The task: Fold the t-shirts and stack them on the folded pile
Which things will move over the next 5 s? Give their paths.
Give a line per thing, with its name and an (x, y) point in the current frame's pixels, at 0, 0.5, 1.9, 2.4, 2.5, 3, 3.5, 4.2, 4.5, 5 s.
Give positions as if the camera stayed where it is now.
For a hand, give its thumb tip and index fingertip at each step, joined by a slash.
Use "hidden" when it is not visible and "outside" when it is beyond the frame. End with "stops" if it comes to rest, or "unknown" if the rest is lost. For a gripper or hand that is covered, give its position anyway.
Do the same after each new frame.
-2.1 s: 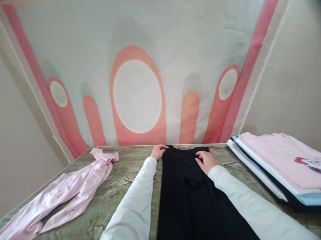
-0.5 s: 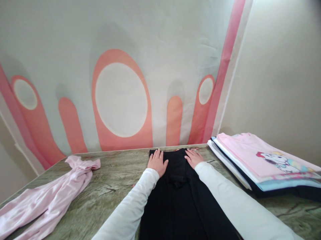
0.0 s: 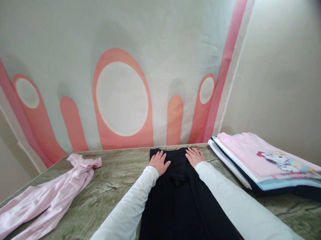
black t-shirt: (180, 196) (180, 197) (183, 200) (182, 204) (182, 203) (180, 202) (180, 200) (180, 197) (181, 200) (179, 200)
left hand: (170, 162)/(166, 154) (173, 164)/(174, 158) (152, 153)/(152, 148) (181, 168)/(179, 158) (181, 169)/(179, 159) (188, 173)/(185, 163) (178, 162)/(180, 159) (179, 165)/(187, 158) (177, 164)/(183, 161) (163, 163)/(160, 156)
right hand: (187, 154)/(185, 150) (187, 156)/(183, 153) (185, 160)/(185, 157) (187, 159)/(184, 157) (188, 159)/(184, 157) (189, 157)/(186, 153) (189, 154)/(188, 150) stops

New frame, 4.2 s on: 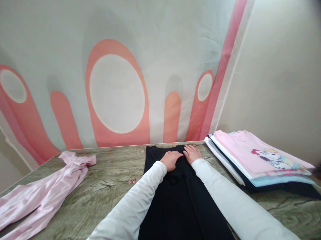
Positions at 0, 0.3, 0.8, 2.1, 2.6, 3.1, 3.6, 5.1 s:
left hand: (175, 162)/(183, 155) (173, 161)/(179, 158) (159, 161)/(156, 154) (143, 164)/(145, 160) (148, 162)/(152, 156) (166, 156)/(171, 151) (182, 170)/(182, 160) (183, 170)/(182, 160)
right hand: (184, 151)/(184, 147) (184, 152)/(185, 148) (184, 152)/(184, 148) (161, 157)/(160, 156) (163, 160)/(159, 156) (190, 146)/(187, 144) (189, 148)/(185, 146) (186, 143)/(185, 141)

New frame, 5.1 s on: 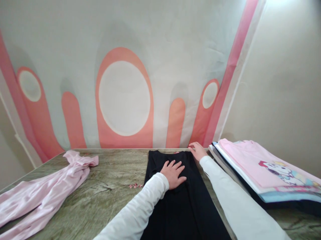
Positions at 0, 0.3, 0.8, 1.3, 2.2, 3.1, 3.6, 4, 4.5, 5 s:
black t-shirt: (177, 197) (177, 201) (177, 204) (178, 206) (177, 202) (176, 200) (176, 199) (177, 201) stops
left hand: (187, 178)/(185, 166) (187, 178)/(186, 167) (170, 175)/(172, 164) (168, 150)/(167, 153) (151, 149)/(149, 149) (151, 149)/(153, 147) (150, 152)/(151, 151) (150, 148)/(150, 149) (152, 152)/(150, 155) (151, 154)/(149, 151)
right hand: (190, 149)/(188, 147) (183, 161)/(182, 154) (183, 161)/(183, 153) (183, 161)/(183, 153) (182, 161)/(188, 164) stops

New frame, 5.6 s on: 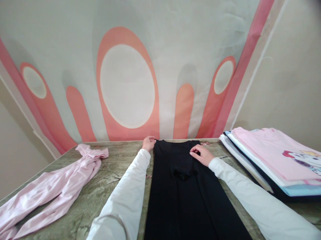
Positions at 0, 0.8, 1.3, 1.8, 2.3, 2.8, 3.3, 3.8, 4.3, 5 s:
black t-shirt: (187, 191) (187, 195) (186, 194) (187, 194) (186, 194) (186, 194) (186, 194) (187, 197) (187, 199) (188, 204)
left hand: (156, 141)/(155, 138) (173, 163)/(172, 151) (177, 165)/(174, 154) (176, 151)/(178, 157) (150, 166)/(149, 162) (171, 157)/(173, 152) (171, 158)/(170, 158) (167, 156)/(169, 155) (179, 167)/(185, 166) (177, 173)/(186, 172)
right hand: (192, 153)/(192, 153) (191, 154)/(193, 153) (191, 154)/(194, 154) (181, 156)/(180, 156) (185, 155)/(182, 154) (183, 165)/(177, 159) (189, 155)/(187, 148) (191, 153)/(189, 147) (191, 154)/(190, 150) (198, 180)/(191, 174)

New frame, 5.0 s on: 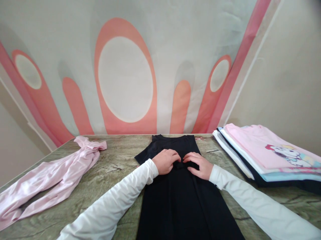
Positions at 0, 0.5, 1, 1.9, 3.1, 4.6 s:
left hand: (172, 163)/(180, 162) (181, 171)/(181, 165) (178, 170)/(179, 164) (177, 159)/(175, 158) (165, 144)/(167, 141) (178, 167)/(178, 164)
right hand: (190, 169)/(184, 164) (191, 166)/(186, 160) (193, 160)/(188, 159) (191, 159)/(187, 159) (192, 157)/(189, 154) (190, 159)/(187, 158)

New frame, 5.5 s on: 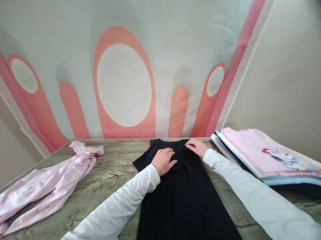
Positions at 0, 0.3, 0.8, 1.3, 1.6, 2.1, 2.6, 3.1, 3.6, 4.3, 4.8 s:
left hand: (177, 162)/(176, 155) (178, 165)/(173, 153) (177, 166)/(172, 154) (177, 166)/(173, 154) (177, 166)/(173, 154) (178, 166)/(173, 154) (175, 161)/(171, 154) (170, 158)/(167, 152) (167, 151)/(165, 150) (164, 149)/(163, 143) (172, 154)/(167, 141)
right hand: (187, 146)/(185, 147) (184, 142)/(182, 142) (185, 143)/(185, 143) (190, 137)/(189, 140) (188, 138)/(187, 139) (187, 137)/(189, 138) (189, 150)/(187, 146) (193, 146)/(192, 141) (194, 146)/(192, 144) (193, 146)/(190, 141) (186, 147)/(183, 143)

